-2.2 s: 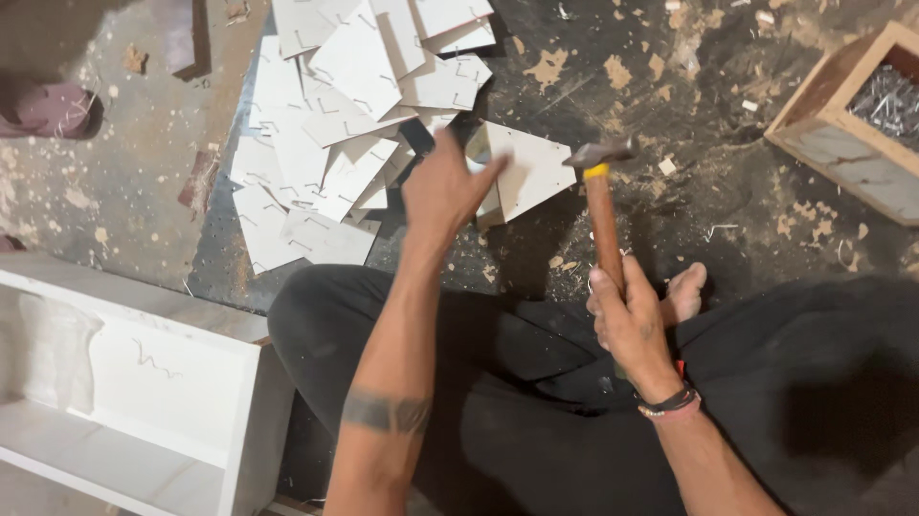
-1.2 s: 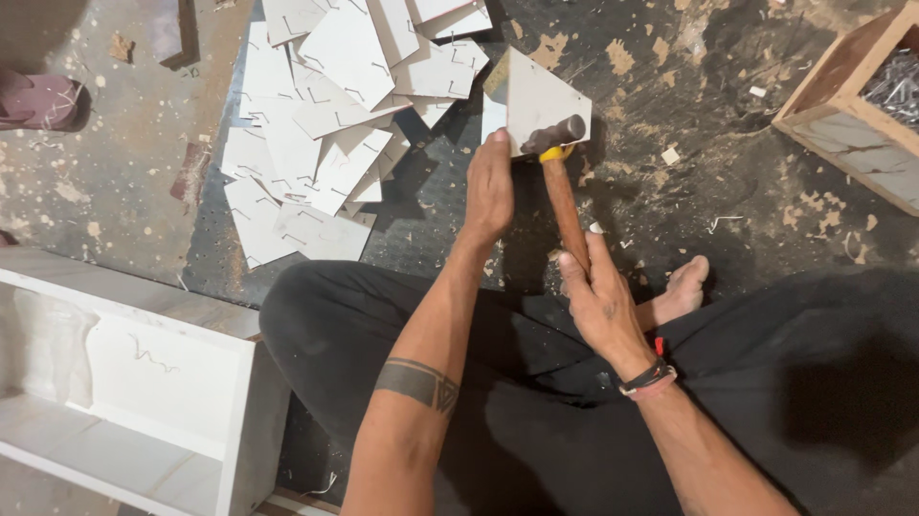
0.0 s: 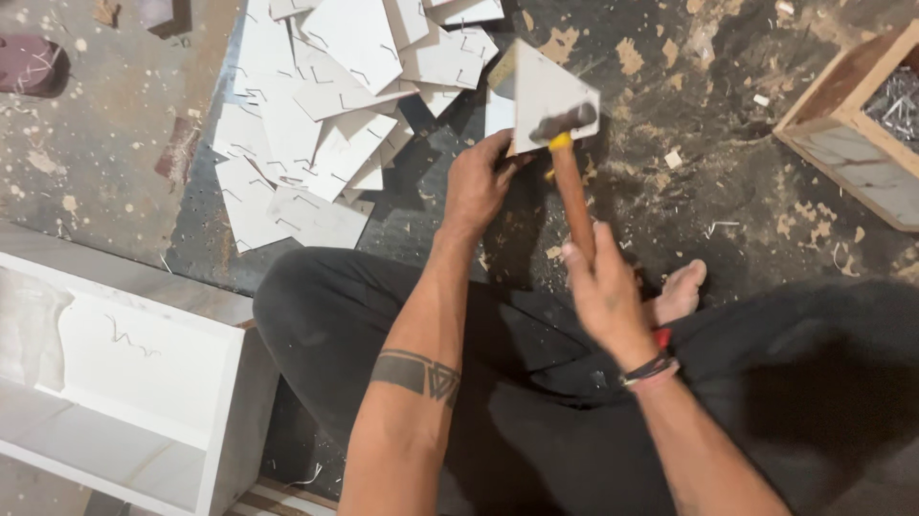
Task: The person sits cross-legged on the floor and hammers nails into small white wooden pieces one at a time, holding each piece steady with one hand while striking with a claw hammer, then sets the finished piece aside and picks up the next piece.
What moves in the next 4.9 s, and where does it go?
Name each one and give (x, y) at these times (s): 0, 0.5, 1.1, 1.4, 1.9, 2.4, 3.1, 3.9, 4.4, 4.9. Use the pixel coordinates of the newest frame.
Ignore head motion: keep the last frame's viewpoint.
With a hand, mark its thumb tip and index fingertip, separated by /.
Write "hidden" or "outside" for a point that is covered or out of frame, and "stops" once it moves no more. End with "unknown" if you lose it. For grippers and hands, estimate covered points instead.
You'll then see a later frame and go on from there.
wooden-handled hammer with yellow collar: (573, 196) (572, 194) (588, 193) (575, 204) (579, 196) (586, 200) (682, 205) (608, 191) (640, 198) (607, 196)
left hand: (526, 161)/(523, 134) (529, 159)/(525, 131) (533, 155)/(525, 132) (534, 156)/(526, 130) (535, 157)/(528, 131) (539, 157)/(533, 132) (538, 155)/(530, 134) (540, 156)/(532, 131) (541, 154)/(531, 130) (549, 163)/(532, 119)
right hand: (567, 243)/(580, 230) (570, 242)/(585, 230) (587, 245)/(589, 250) (575, 240)/(583, 235) (573, 252)/(580, 252) (580, 249)/(586, 253) (617, 254)/(613, 254) (598, 245)/(605, 248) (613, 244)/(620, 243) (593, 238)/(599, 246)

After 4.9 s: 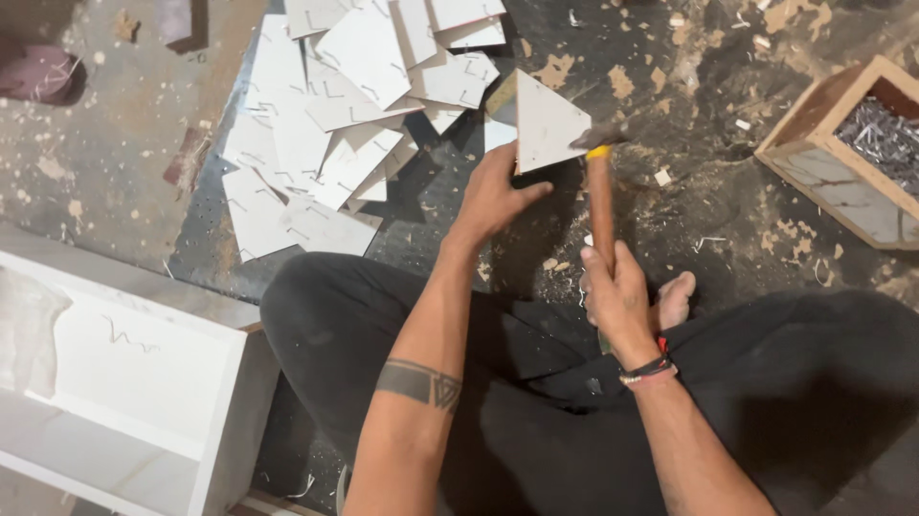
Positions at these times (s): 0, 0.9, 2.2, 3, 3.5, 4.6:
wooden-handled hammer with yellow collar: (600, 212) (639, 207) (597, 154) (569, 155) (567, 157) (587, 164)
white tapered wooden box assembly: (541, 123) (534, 183) (529, 139) (517, 139) (513, 139) (548, 138)
left hand: (545, 180)/(529, 139) (508, 134)/(508, 133) (524, 147)/(516, 143) (518, 144)/(512, 140) (516, 142)/(509, 139) (532, 110)/(503, 119)
right hand: (588, 252)/(593, 260) (617, 239)/(609, 247) (588, 207)/(579, 208) (571, 204)/(575, 209) (564, 202)/(571, 209) (579, 199)/(582, 210)

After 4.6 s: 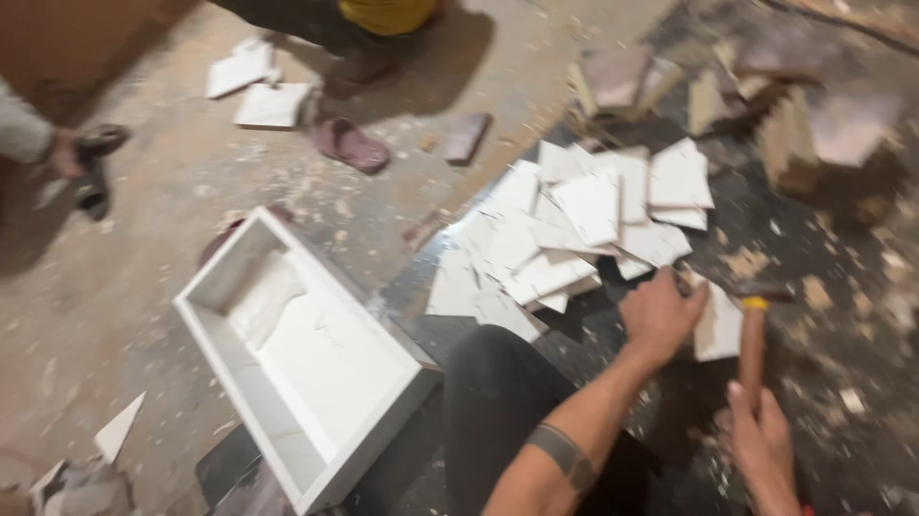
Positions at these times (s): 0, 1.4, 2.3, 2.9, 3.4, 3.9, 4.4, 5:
wooden-handled hammer with yellow collar: (751, 358) (740, 335) (796, 339) (767, 333) (743, 328) (726, 369) (730, 362) (743, 361)
white tapered wooden box assembly: (714, 318) (701, 312) (746, 322) (716, 285) (725, 316) (705, 327) (706, 334) (707, 334)
left hand: (705, 288)/(671, 285) (701, 278)/(675, 266) (738, 288)/(712, 294) (722, 269)/(694, 272) (717, 281)/(691, 281) (673, 289)/(669, 284) (675, 307)/(675, 284) (679, 302)/(674, 287)
right hand: (732, 390)/(732, 403) (720, 348)/(721, 358) (719, 343)/(720, 354) unknown

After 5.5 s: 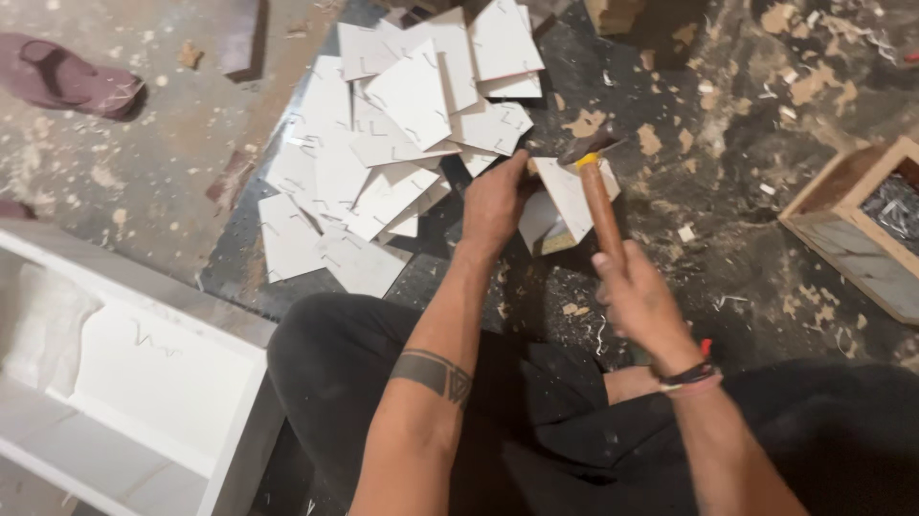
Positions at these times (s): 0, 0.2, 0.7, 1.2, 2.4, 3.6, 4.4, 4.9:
wooden-handled hammer with yellow collar: (603, 215) (682, 199) (602, 235) (604, 226) (609, 210) (612, 224) (646, 219) (644, 221)
left hand: (540, 176)/(527, 160) (542, 180)/(530, 165) (538, 180)/(524, 173) (538, 186)/(523, 169) (548, 185)/(552, 135) (566, 161)/(545, 139) (553, 167)/(532, 158) (553, 163)/(533, 154)
right hand: (602, 254)/(608, 261) (632, 251)/(630, 254) (598, 263)/(587, 276) (591, 263)/(589, 270) (590, 249)/(595, 248) (596, 257)/(593, 258) (633, 256)/(624, 262) (631, 263)/(629, 260)

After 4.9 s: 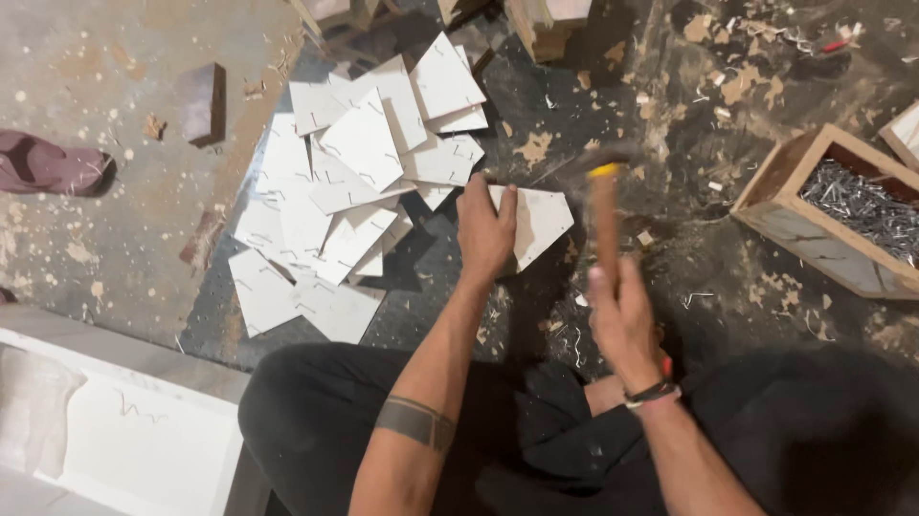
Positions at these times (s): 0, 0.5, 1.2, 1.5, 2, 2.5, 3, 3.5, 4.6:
wooden-handled hammer with yellow collar: (606, 229) (595, 233) (628, 236) (605, 231) (597, 235) (587, 234) (590, 232) (605, 218) (668, 207)
right hand: (600, 271)/(598, 269) (590, 269)/(592, 278) (586, 275)/(601, 269) (599, 270)/(603, 275) (595, 273)/(600, 279) (588, 274)/(595, 281) (595, 272)/(605, 276) (606, 264)/(611, 274) (623, 256)/(616, 265)

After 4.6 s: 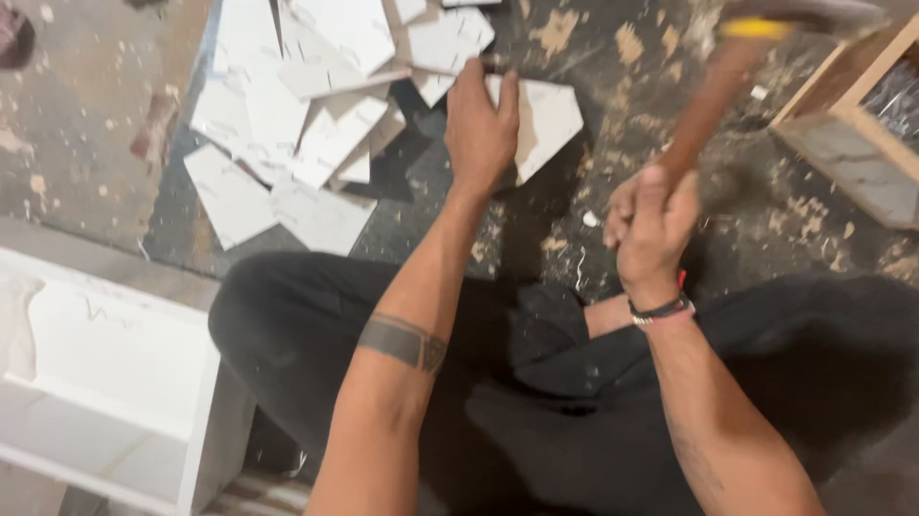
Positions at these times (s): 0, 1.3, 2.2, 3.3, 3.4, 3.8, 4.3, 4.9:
wooden-handled hammer with yellow collar: (704, 115) (593, 163) (608, 156) (689, 144) (670, 159) (590, 175) (555, 206) (565, 188)
white tapered wooden box assembly: (534, 125) (500, 135) (520, 100) (513, 98) stops
left hand: (511, 75)/(493, 72) (525, 86)/(544, 58) (527, 143)/(521, 52) (526, 139)/(516, 52) (526, 136)/(518, 49) (534, 104)/(509, 31) (488, 63)/(468, 38) (484, 60)/(470, 43)
right hand: (643, 171)/(632, 182) (579, 177)/(572, 198) (599, 203)/(598, 214) (627, 201)/(625, 203) (610, 201)/(606, 204) (575, 210)/(579, 225) (555, 249)/(558, 258) (571, 238)/(578, 246)

